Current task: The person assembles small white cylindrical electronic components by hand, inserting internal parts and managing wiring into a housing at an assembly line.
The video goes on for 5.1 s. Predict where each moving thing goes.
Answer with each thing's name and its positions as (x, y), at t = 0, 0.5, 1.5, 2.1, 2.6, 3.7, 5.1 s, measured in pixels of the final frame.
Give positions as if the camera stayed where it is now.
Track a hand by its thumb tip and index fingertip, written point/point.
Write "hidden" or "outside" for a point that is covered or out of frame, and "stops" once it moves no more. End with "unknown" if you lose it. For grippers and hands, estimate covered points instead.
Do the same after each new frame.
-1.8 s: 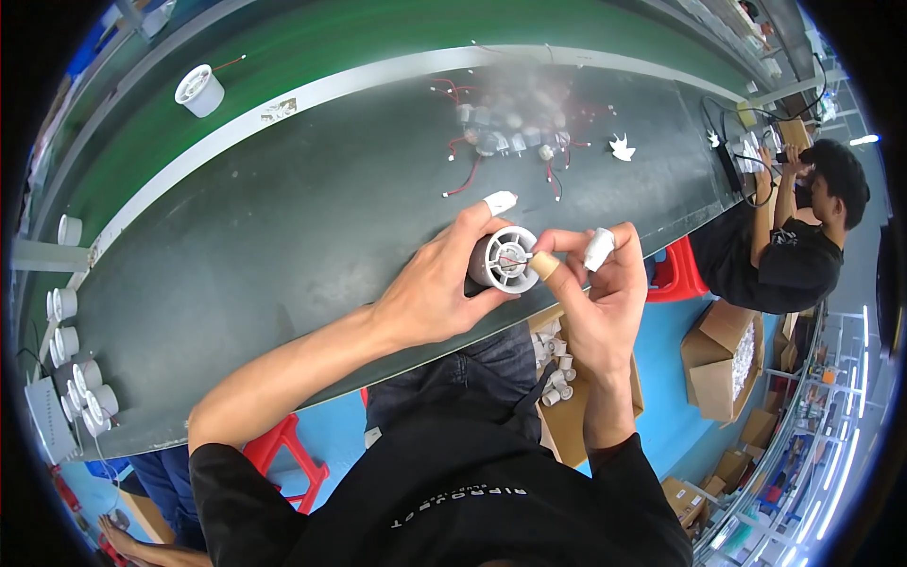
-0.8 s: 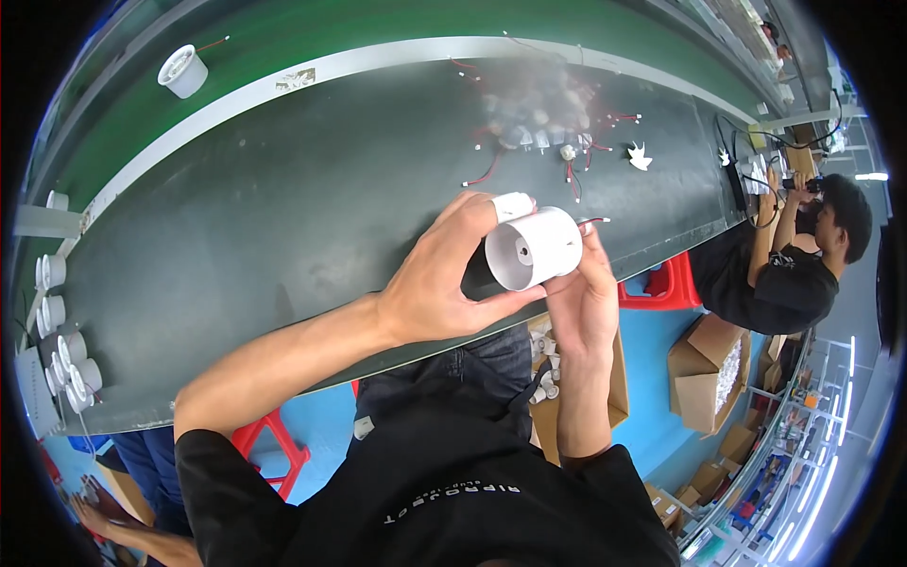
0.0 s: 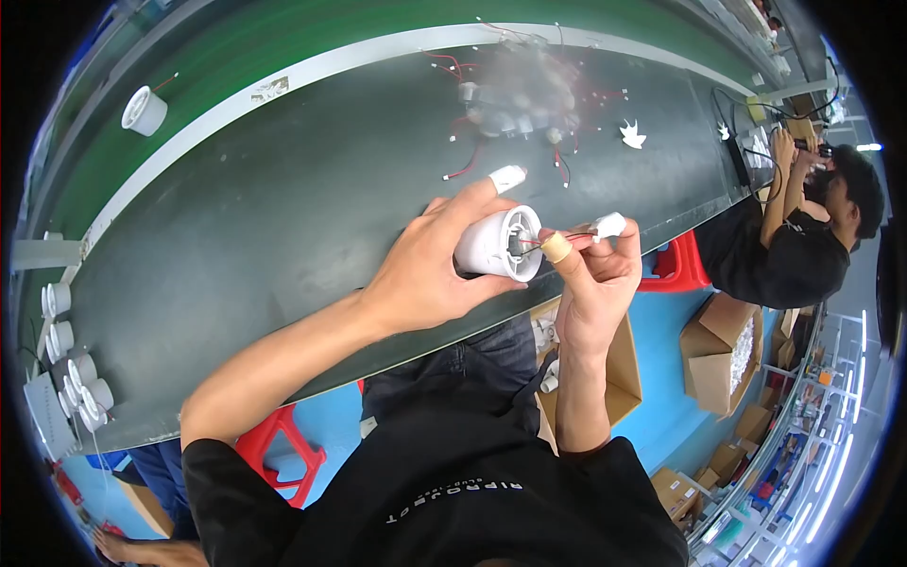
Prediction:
white cylindrical housing: (500, 244) (493, 232) (597, 286) hidden hidden hidden hidden
small motor with red wires: (522, 244) (572, 127) hidden hidden hidden hidden hidden
left hand: (516, 284)/(514, 177) (508, 271)/(494, 173) (516, 319)/(536, 233) (496, 275)/(513, 220) (492, 273)/(506, 229) (480, 279)/(479, 260) (498, 277)/(491, 268)
right hand: (543, 247)/(587, 226) (609, 130)/(638, 108) (590, 306)/(632, 255) (665, 229)/(675, 221) (675, 119)/(692, 119) (678, 133)/(689, 139) (676, 148)/(695, 151)

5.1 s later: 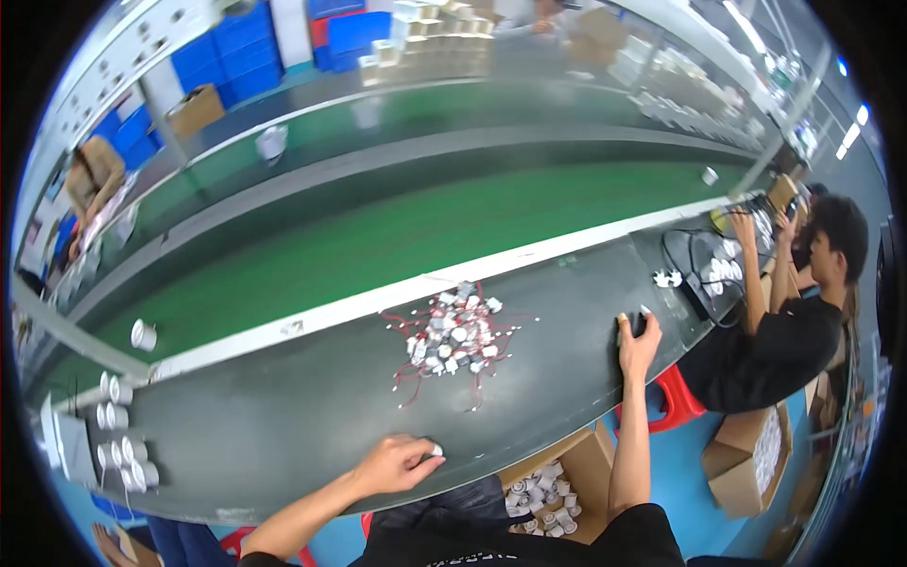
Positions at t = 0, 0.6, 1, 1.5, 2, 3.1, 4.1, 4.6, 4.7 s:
pile of small wired motors: (455, 333) (475, 329) (465, 319) (468, 321) (468, 321) (455, 326) stops
white cylindrical housing: hidden hidden hidden hidden hidden (627, 305) (423, 408) (407, 402) (406, 401)
white cylindrical housing: hidden hidden hidden hidden hidden (614, 342) (442, 432) (453, 431) (453, 431)
small motor with red wires: hidden hidden hidden hidden hidden hidden (424, 409) (408, 402) (406, 401)
left hand: (442, 461)/(438, 455) (488, 377)/(464, 306) (467, 350)/(457, 299) (457, 330)/(442, 293) (467, 337)/(447, 292) (432, 308)/(412, 278) (413, 441)/(414, 391) (410, 423)/(400, 378) (408, 416)/(394, 371)
right hand: (626, 316)/(648, 310) (483, 289)/(485, 274) (494, 280)/(504, 271) (501, 274)/(489, 279) (502, 269)/(482, 276) (602, 291)/(650, 284) (412, 430)/(445, 382) (438, 418)/(444, 393) (431, 420)/(432, 404)

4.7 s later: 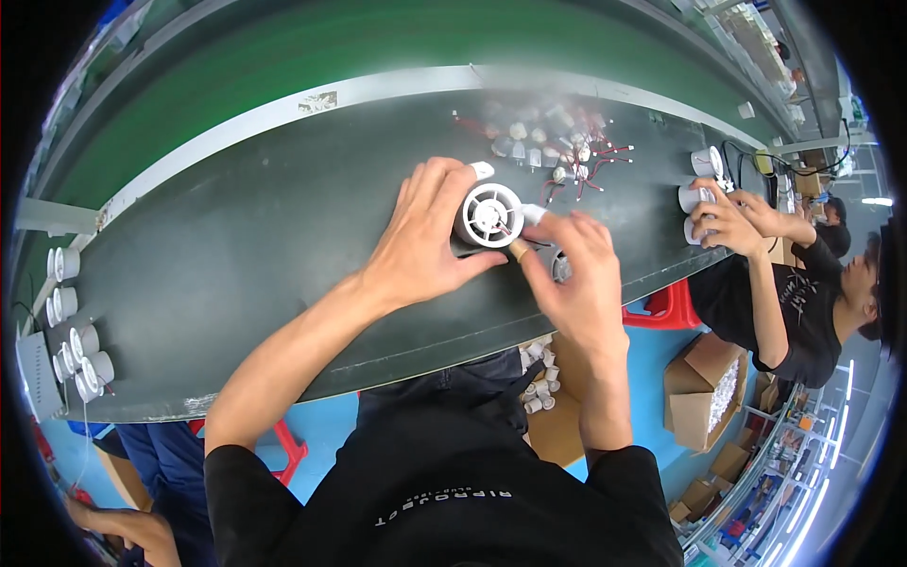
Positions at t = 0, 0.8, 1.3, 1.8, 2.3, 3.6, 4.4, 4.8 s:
white cylindrical housing: (490, 215) (516, 215) (513, 220) (495, 233) (495, 231) (614, 293) hidden hidden
white cylindrical housing: (561, 266) (561, 266) (561, 266) (561, 266) (561, 266) (561, 266) (561, 266) (546, 248)
small motor with red wires: (490, 215) (520, 215) (515, 222) (499, 235) (498, 232) hidden hidden hidden
small motor with red wires: (570, 269) (570, 269) (570, 269) (570, 269) (570, 269) (570, 269) (570, 269) (550, 248)
left hand: (481, 239)/(486, 168) (468, 228)/(474, 168) (476, 234)/(493, 183) (495, 260)/(500, 172) (498, 262)/(488, 170) (508, 292)/(518, 216) (496, 306)/(530, 254) (500, 295)/(518, 212)
right hand: (523, 247)/(534, 224) (516, 243)/(539, 199) (517, 241)/(523, 209) (507, 237)/(515, 224) (503, 242)/(506, 224) (608, 307)/(649, 258) (611, 300)/(616, 257) (559, 274)/(577, 236)

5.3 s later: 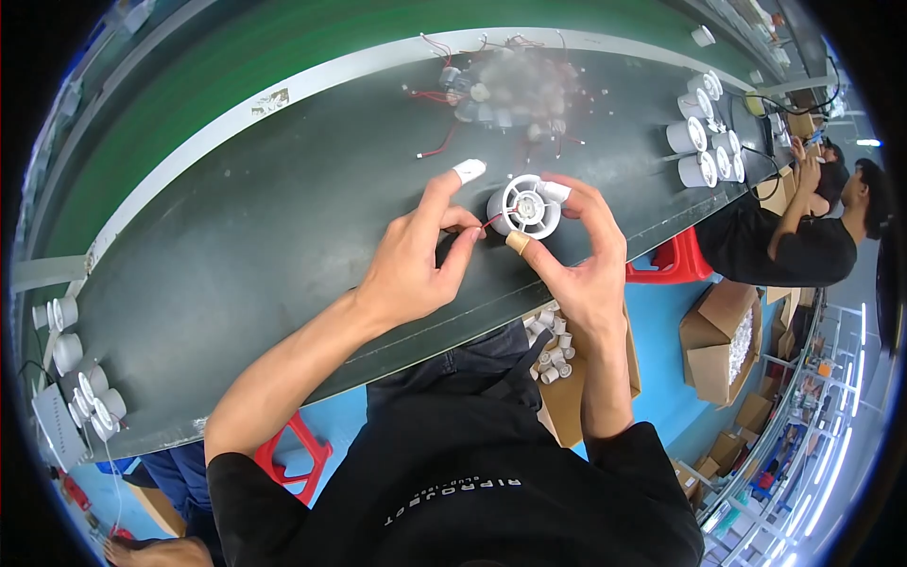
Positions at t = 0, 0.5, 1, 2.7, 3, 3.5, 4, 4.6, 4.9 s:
white cylindrical housing: (526, 207) (511, 220) (498, 232) (511, 243) (632, 278) hidden hidden hidden hidden
small motor with red wires: (529, 207) (508, 220) (504, 232) hidden hidden hidden hidden hidden hidden
white cylindrical housing: hidden hidden hidden hidden hidden hidden (698, 105) (654, 106) (595, 146)
left hand: (471, 235)/(469, 164) (467, 230)/(472, 168) (499, 268)/(490, 171) (497, 281)/(495, 189) (494, 276)/(490, 187) (480, 258)/(482, 182) (483, 261)/(481, 195) (484, 259)/(488, 195) (486, 254)/(487, 204)
right hand: (520, 240)/(545, 191) (520, 232)/(523, 206) (533, 228)/(549, 215) (502, 273)/(546, 196) (668, 270)/(639, 253) (671, 267)/(674, 271) (710, 110)/(723, 109) (664, 125)/(675, 115) (612, 162)/(617, 149)

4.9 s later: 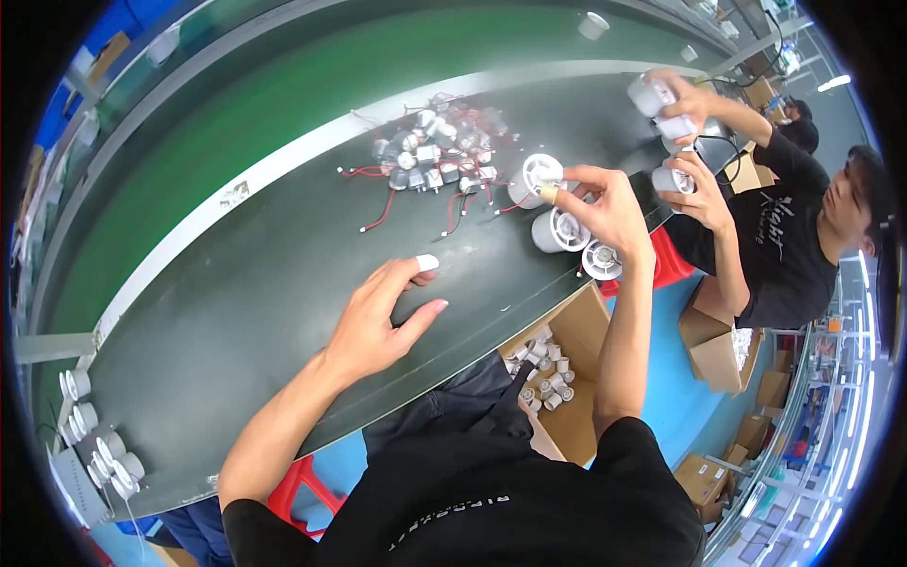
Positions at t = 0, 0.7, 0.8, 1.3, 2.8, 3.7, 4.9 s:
white cylindrical housing: (536, 181) (492, 200) (483, 204) (424, 231) (456, 256) (433, 281) (427, 287)
white cylindrical housing: (602, 259) (602, 259) (602, 259) (601, 253) (582, 224) stops
left hand: (440, 307)/(433, 262) (513, 206)/(565, 171) (518, 204)/(563, 171) (394, 260)/(394, 164) (407, 284)/(390, 227) (443, 310)/(412, 234) (449, 305)/(399, 228)
right hand: (553, 193)/(560, 179) (570, 212)/(576, 192) (572, 210)/(576, 192) (592, 233)/(612, 224) (453, 283)/(467, 231) (439, 285)/(442, 273) (442, 273)/(494, 253)

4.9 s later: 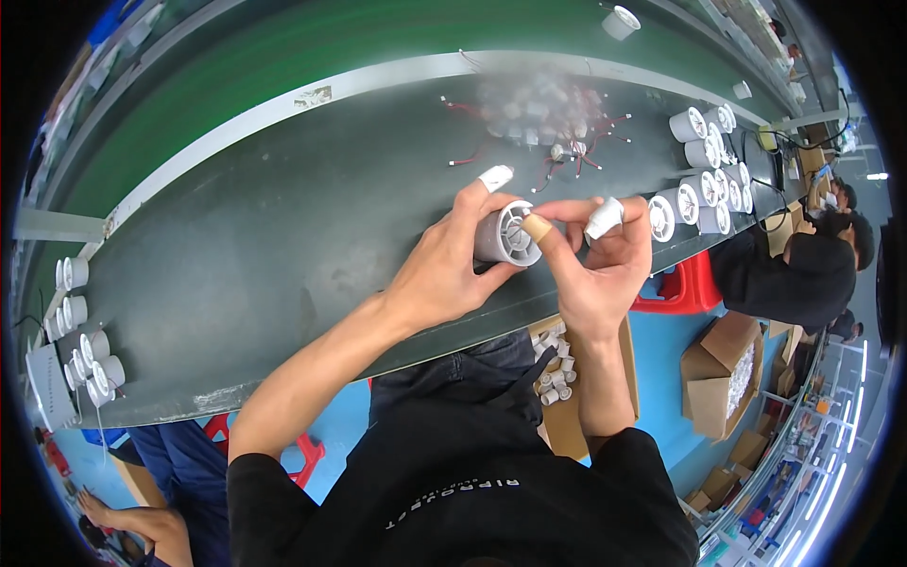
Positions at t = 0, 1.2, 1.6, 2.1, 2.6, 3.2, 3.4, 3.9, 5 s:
white cylindrical housing: (507, 234) (494, 221) (482, 220) (478, 214) (446, 199) (438, 186) (447, 194) (473, 218) (471, 221)
left hand: (515, 261)/(494, 168) (509, 259)/(481, 162) (508, 254)/(464, 151) (493, 237)/(443, 148) (419, 156)/(439, 145) (425, 152)/(439, 137) (448, 172)/(442, 134) (473, 255)/(481, 191) (471, 258)/(483, 191)
right hand: (533, 222)/(589, 215) (523, 214)/(575, 213) (527, 209)/(568, 199) (491, 247)/(489, 230) (473, 247)/(474, 270) (490, 220)/(474, 246) (482, 215)/(465, 232) (496, 223)/(500, 241) (496, 225)/(490, 247)

